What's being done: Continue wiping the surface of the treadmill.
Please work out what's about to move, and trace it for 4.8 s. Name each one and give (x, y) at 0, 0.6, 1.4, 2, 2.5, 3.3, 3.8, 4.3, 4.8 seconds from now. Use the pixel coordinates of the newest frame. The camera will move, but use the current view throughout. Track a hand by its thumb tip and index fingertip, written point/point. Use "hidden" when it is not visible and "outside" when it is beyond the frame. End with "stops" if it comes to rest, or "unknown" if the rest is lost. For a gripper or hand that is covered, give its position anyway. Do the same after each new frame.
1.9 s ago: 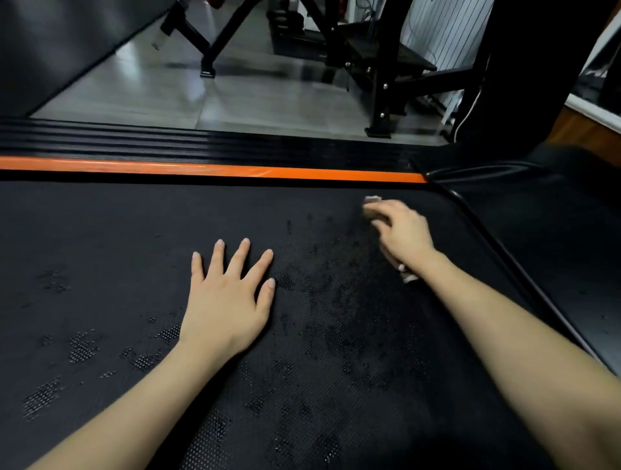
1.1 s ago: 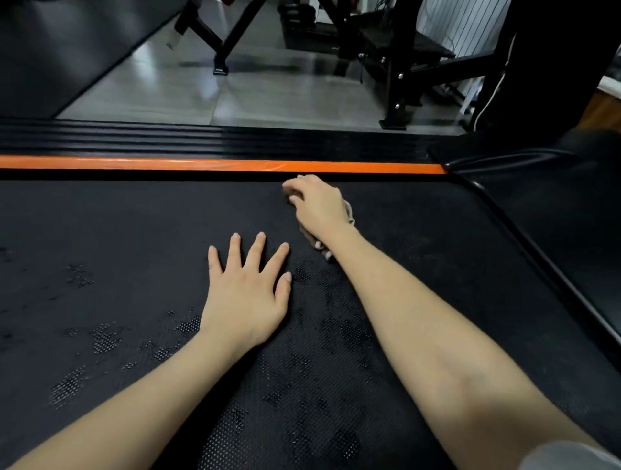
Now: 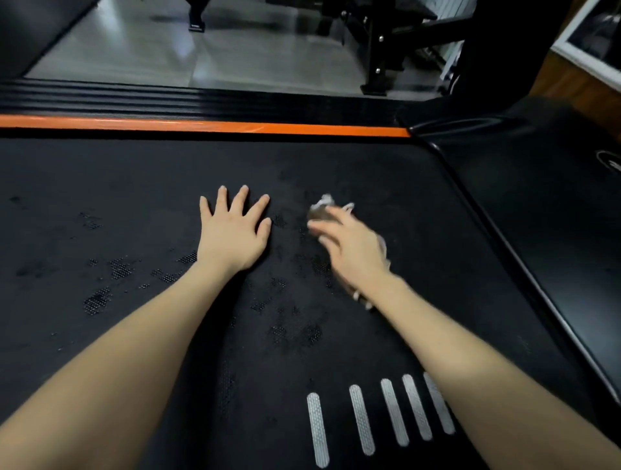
brown cloth with white trim: (347, 250) (371, 367) (318, 389) (332, 343) (297, 365) (304, 228) (300, 212) (297, 204) (301, 202)
left hand: (266, 217)/(264, 193) (254, 326)/(256, 294) (196, 297)/(194, 265) (200, 307)/(195, 272) (195, 295)/(191, 273) (197, 256)/(197, 233) (193, 222)/(188, 194) stops
right hand: (322, 237)/(311, 225) (349, 348)/(333, 327) (314, 388)/(276, 369) (321, 330)/(291, 311) (290, 350)/(254, 332) (290, 199)/(282, 187) (283, 186)/(277, 176) (282, 181)/(273, 169) (287, 179)/(278, 165)

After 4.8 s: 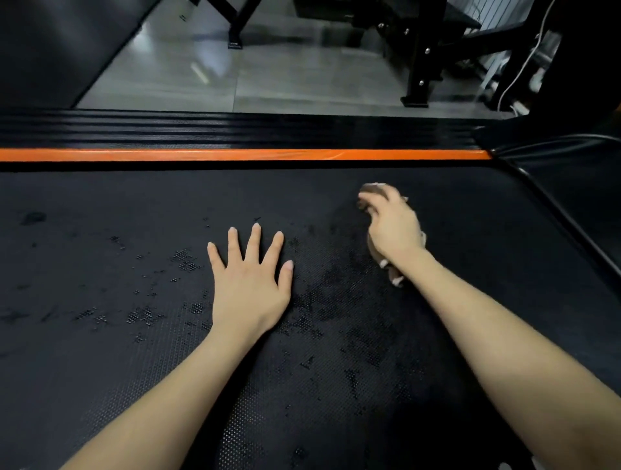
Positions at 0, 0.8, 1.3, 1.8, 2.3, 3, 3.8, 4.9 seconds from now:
brown cloth with white trim: (386, 234) (318, 222) (301, 212) (349, 242) (379, 321) (470, 387) outside (356, 423)
left hand: (288, 260)/(278, 228) (290, 260)/(279, 231) (289, 260)/(278, 229) (287, 261)/(277, 230) (284, 272)/(277, 242) (282, 397)/(275, 345) (270, 394)/(267, 337) (205, 325)/(205, 282)
right hand: (373, 209)/(361, 194) (299, 197)/(285, 186) (280, 188)/(268, 175) (336, 230)/(319, 224) (369, 306)/(345, 290) (441, 373)/(424, 346) outside (313, 398)/(295, 369)

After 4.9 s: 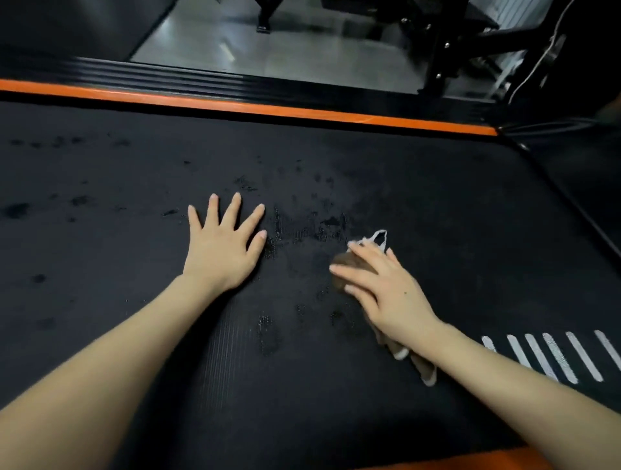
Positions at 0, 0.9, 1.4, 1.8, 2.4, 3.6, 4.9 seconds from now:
brown cloth with white trim: (378, 300) (353, 243) (348, 202) (345, 181) (326, 173) (287, 155) (359, 290)
left hand: (264, 228)/(260, 202) (261, 191)/(257, 172) (259, 191)/(258, 172) (260, 191)/(258, 173) (257, 188)/(246, 168) (253, 184)/(248, 168) (244, 189)/(241, 170)
right hand: (348, 281)/(332, 266) (328, 221)/(318, 210) (326, 181)/(318, 172) (328, 158)/(319, 149) (308, 147)/(302, 140) (268, 132)/(263, 122) (357, 286)/(334, 266)

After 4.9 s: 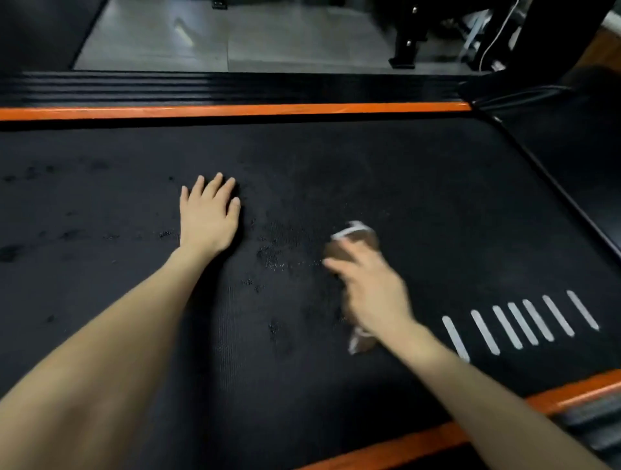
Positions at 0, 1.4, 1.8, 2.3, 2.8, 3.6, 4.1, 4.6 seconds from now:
brown cloth with white trim: (357, 283) (369, 286) (306, 317) (281, 313) (273, 337) (269, 189) (257, 174) (248, 161)
left hand: (234, 198)/(228, 178) (180, 294)/(174, 260) (170, 261)/(162, 232) (168, 260)/(161, 231) (168, 261)/(161, 232) (163, 207)/(160, 183) stops
right hand: (355, 279)/(331, 263) (354, 263)/(340, 248) (295, 299)/(269, 290) (271, 302)/(233, 298) (267, 338)/(232, 335) (247, 169)/(234, 162) (236, 151)/(223, 145) (232, 142)/(217, 132)

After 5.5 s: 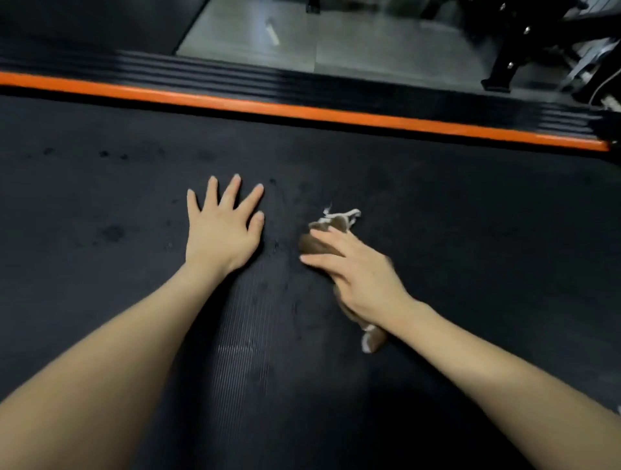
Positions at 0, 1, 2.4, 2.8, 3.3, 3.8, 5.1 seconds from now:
brown cloth with white trim: (344, 276) (477, 428) (297, 421) (312, 313) (303, 235) (308, 227) (289, 309)
left hand: (259, 210)/(258, 184) (280, 328)/(281, 281) (204, 280)/(209, 243) (204, 246)/(207, 212) (197, 247)/(207, 215) (197, 246)/(205, 214) (199, 239)/(206, 212)
right hand: (337, 266)/(308, 257) (476, 365)/(455, 334) (281, 455)/(257, 435) (288, 313)/(279, 274) (279, 216)/(276, 195) (295, 213)/(288, 198) (257, 346)/(253, 313)

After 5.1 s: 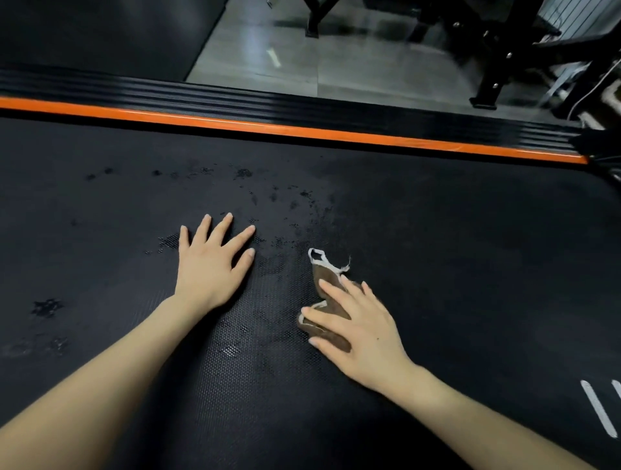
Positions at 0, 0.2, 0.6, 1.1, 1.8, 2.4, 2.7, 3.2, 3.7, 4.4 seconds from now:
brown cloth with white trim: (335, 305) (331, 265) (308, 243) (338, 180) (341, 163) (354, 159) (285, 154) (299, 246) (293, 292) (319, 328)
left hand: (253, 247)/(250, 225) (251, 218)/(248, 197) (251, 214)/(248, 189) (250, 214)/(249, 188) (252, 214)/(249, 190) (251, 214)/(249, 188) (250, 213)/(249, 187) (250, 214)/(248, 188) (251, 214)/(247, 189) (229, 332)/(231, 295)
right hand: (310, 337)/(303, 310) (314, 279)/(309, 265) (282, 258)/(275, 248) (327, 196)/(329, 156) (323, 167)/(323, 159) (337, 161)/(337, 159) (266, 157)/(266, 156) (284, 265)/(281, 253) (276, 310)/(269, 297) (315, 349)/(302, 334)

